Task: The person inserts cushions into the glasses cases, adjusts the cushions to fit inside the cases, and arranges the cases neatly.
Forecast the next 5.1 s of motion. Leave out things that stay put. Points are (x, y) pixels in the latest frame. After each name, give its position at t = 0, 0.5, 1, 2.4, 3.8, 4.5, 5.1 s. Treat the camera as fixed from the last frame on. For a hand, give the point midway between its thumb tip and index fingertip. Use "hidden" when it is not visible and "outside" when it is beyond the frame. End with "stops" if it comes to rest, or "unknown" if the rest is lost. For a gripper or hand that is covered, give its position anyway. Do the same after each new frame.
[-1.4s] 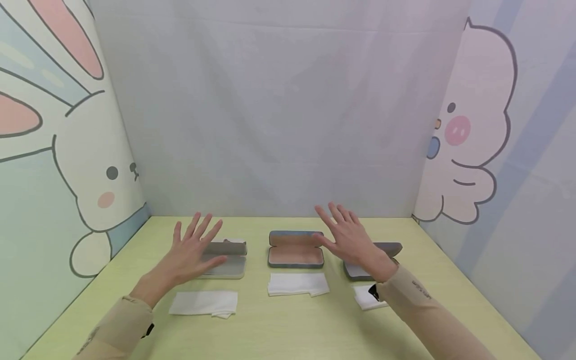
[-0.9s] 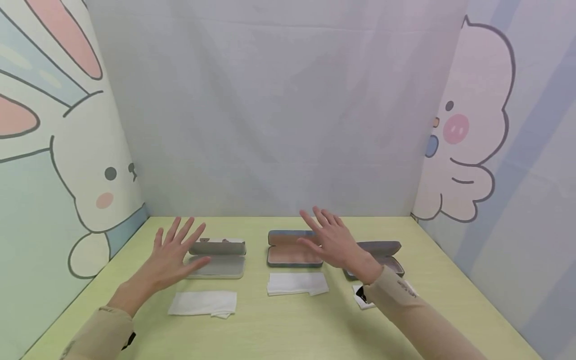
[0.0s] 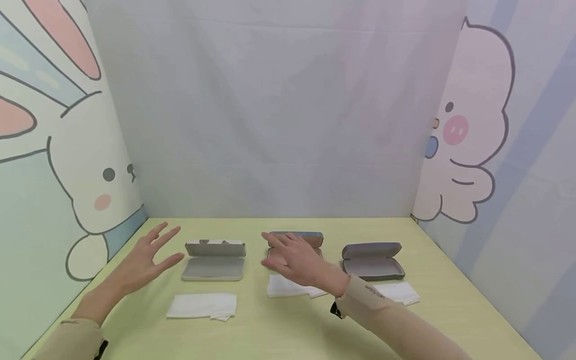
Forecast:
white folded cloth cushion: (203, 305) (203, 305) (203, 305) (203, 305) (204, 302) (204, 300) (207, 290)
left hand: (175, 245) (161, 247) (153, 281) (170, 306) (176, 313) (175, 306) (178, 296)
right hand: (262, 252) (245, 265) (235, 290) (225, 311) (226, 311) (227, 309) (231, 300)

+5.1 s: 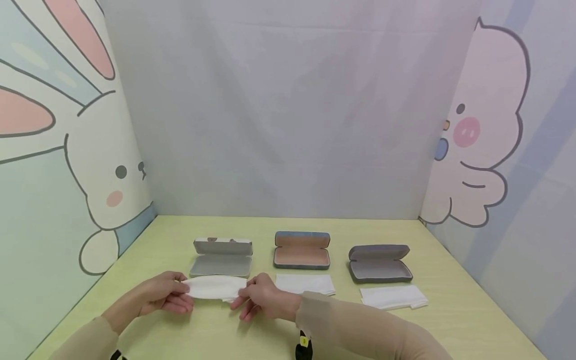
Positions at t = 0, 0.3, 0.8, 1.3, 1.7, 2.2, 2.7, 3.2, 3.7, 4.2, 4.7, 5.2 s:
white folded cloth cushion: (215, 287) (216, 284) (215, 275) (214, 265) (216, 261) (219, 260) (220, 262) stops
left hand: (186, 292) (187, 289) (187, 281) (185, 271) (189, 265) (193, 262) (196, 262) (196, 264) (197, 267) (197, 267) (196, 269) (191, 268)
right hand: (238, 298) (237, 293) (238, 281) (232, 273) (232, 269) (236, 267) (237, 269) (238, 272) (240, 272) stops

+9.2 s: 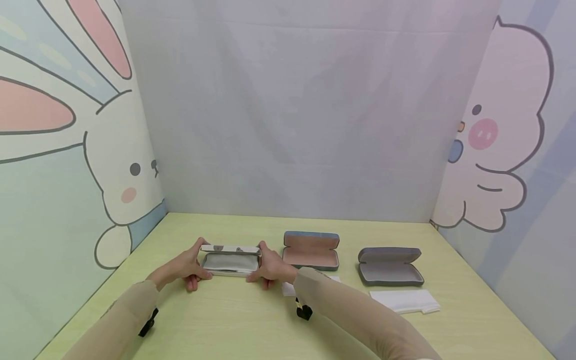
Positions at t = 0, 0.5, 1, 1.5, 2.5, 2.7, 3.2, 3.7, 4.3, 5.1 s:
left hand: (208, 265) (209, 265) (209, 264) (208, 265) (209, 265) (209, 266) (208, 266) (226, 250) (258, 264) (279, 287)
right hand: (247, 269) (247, 268) (247, 268) (247, 269) (248, 270) (248, 270) (249, 268) (266, 245) (320, 253) (341, 285)

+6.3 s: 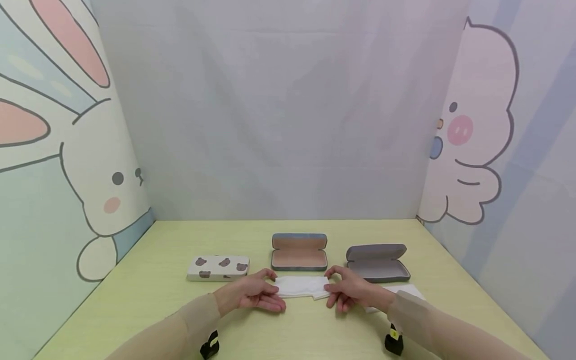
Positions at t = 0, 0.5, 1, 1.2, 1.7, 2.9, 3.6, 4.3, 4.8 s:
white folded cloth cushion: (301, 287) (302, 288) (301, 284) (300, 281) (301, 274) (301, 256) stops
left hand: (277, 288) (278, 291) (276, 287) (275, 285) (276, 279) (279, 263) (279, 259) stops
right hand: (325, 288) (325, 292) (327, 288) (327, 285) (328, 278) (326, 260) (324, 256) stops

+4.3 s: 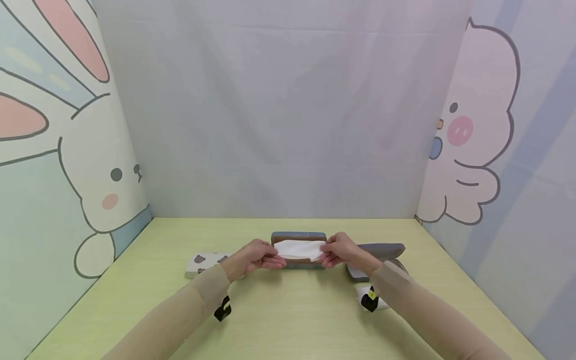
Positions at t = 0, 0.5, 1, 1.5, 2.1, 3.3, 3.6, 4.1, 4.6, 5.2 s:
blue glasses case with pink lining: (299, 238) (299, 238) (299, 238) (299, 238) (299, 238) (299, 238) (297, 245) (297, 247) stops

